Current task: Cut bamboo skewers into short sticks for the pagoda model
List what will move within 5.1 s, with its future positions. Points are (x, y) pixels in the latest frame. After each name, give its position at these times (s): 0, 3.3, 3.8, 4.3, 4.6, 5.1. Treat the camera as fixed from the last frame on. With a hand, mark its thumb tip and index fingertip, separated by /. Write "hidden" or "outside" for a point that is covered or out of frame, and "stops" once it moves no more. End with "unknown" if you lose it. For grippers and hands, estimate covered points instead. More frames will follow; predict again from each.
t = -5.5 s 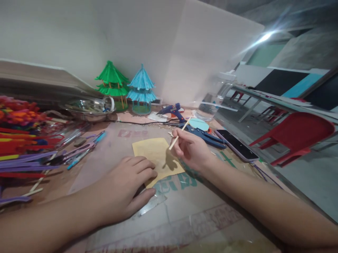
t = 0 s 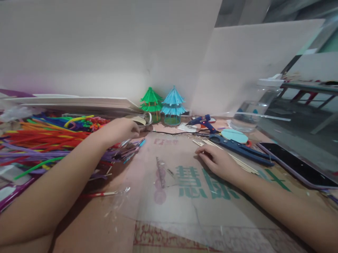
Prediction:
purple pen: hidden hidden hidden outside (258, 128) (221, 147)
clear plastic ruler: (161, 172) hidden hidden (180, 162) (184, 165) (186, 181)
left hand: (136, 134)/(137, 135) (180, 165)/(181, 168) (179, 181)/(183, 175) (178, 182)/(194, 190) (176, 185)/(189, 198) (192, 178)/(197, 170)

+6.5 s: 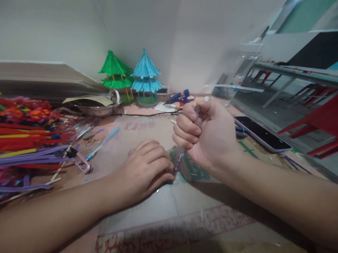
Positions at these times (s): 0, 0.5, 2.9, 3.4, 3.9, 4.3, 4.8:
bamboo skewer: (203, 131) (203, 131) (203, 131) (203, 131) (184, 133) (167, 146) (165, 149)
purple pen: (187, 139) (186, 141) hidden (187, 129) (184, 133) (185, 167) (182, 159)
clear plastic ruler: (164, 181) hidden (165, 171) hidden hidden hidden (159, 161)
left hand: (175, 175)/(172, 174) (175, 175)/(171, 174) (165, 166)/(171, 165) (163, 179)/(180, 172) (159, 182)/(170, 178) (162, 182)/(164, 176) (148, 188)/(164, 176)

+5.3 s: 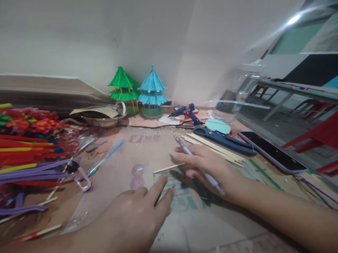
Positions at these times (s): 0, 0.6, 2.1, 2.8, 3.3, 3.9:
purple pen: (199, 165) (191, 170) (192, 172) (198, 163) (228, 156) (238, 183)
left hand: (144, 216)/(169, 194) (152, 213)/(169, 190) (150, 216)/(166, 197) (139, 211)/(164, 198) (136, 212)/(163, 197) (135, 207)/(163, 195)
right hand: (187, 173)/(174, 162) (180, 169)/(171, 172) (181, 171)/(172, 174) (184, 165)/(178, 163) (188, 152)/(198, 155) (191, 164)/(190, 167)

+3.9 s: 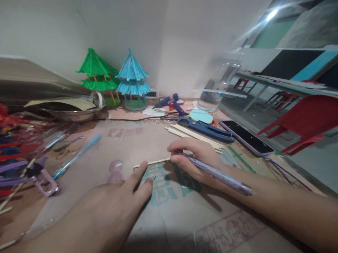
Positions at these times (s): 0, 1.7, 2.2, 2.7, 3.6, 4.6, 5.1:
bamboo skewer: (161, 161) (156, 166) (160, 164) (163, 162) stops
purple pen: (212, 171) (190, 176) (199, 162) (206, 148) (201, 152) (201, 151) (207, 146)
left hand: (112, 208)/(145, 190) (149, 193)/(159, 169) unknown
right hand: (169, 157)/(168, 160) (161, 164)/(159, 169) (164, 154)/(162, 158) (171, 148)/(182, 153) (170, 152)/(181, 156) (170, 151)/(181, 155) (169, 146)/(176, 151)

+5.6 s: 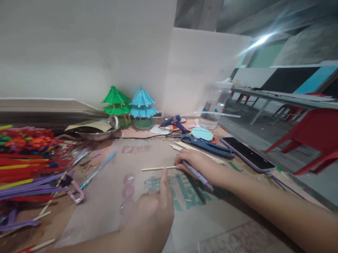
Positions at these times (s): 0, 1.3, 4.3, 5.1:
bamboo skewer: (166, 168) (142, 146) stops
bamboo skewer: hidden (192, 153) (169, 177) (171, 176)
purple pen: (196, 174) (204, 165) (194, 185) (195, 182)
right hand: (175, 166)/(177, 169) (198, 156)/(197, 160) (176, 177)/(170, 179) (179, 173)/(178, 178)

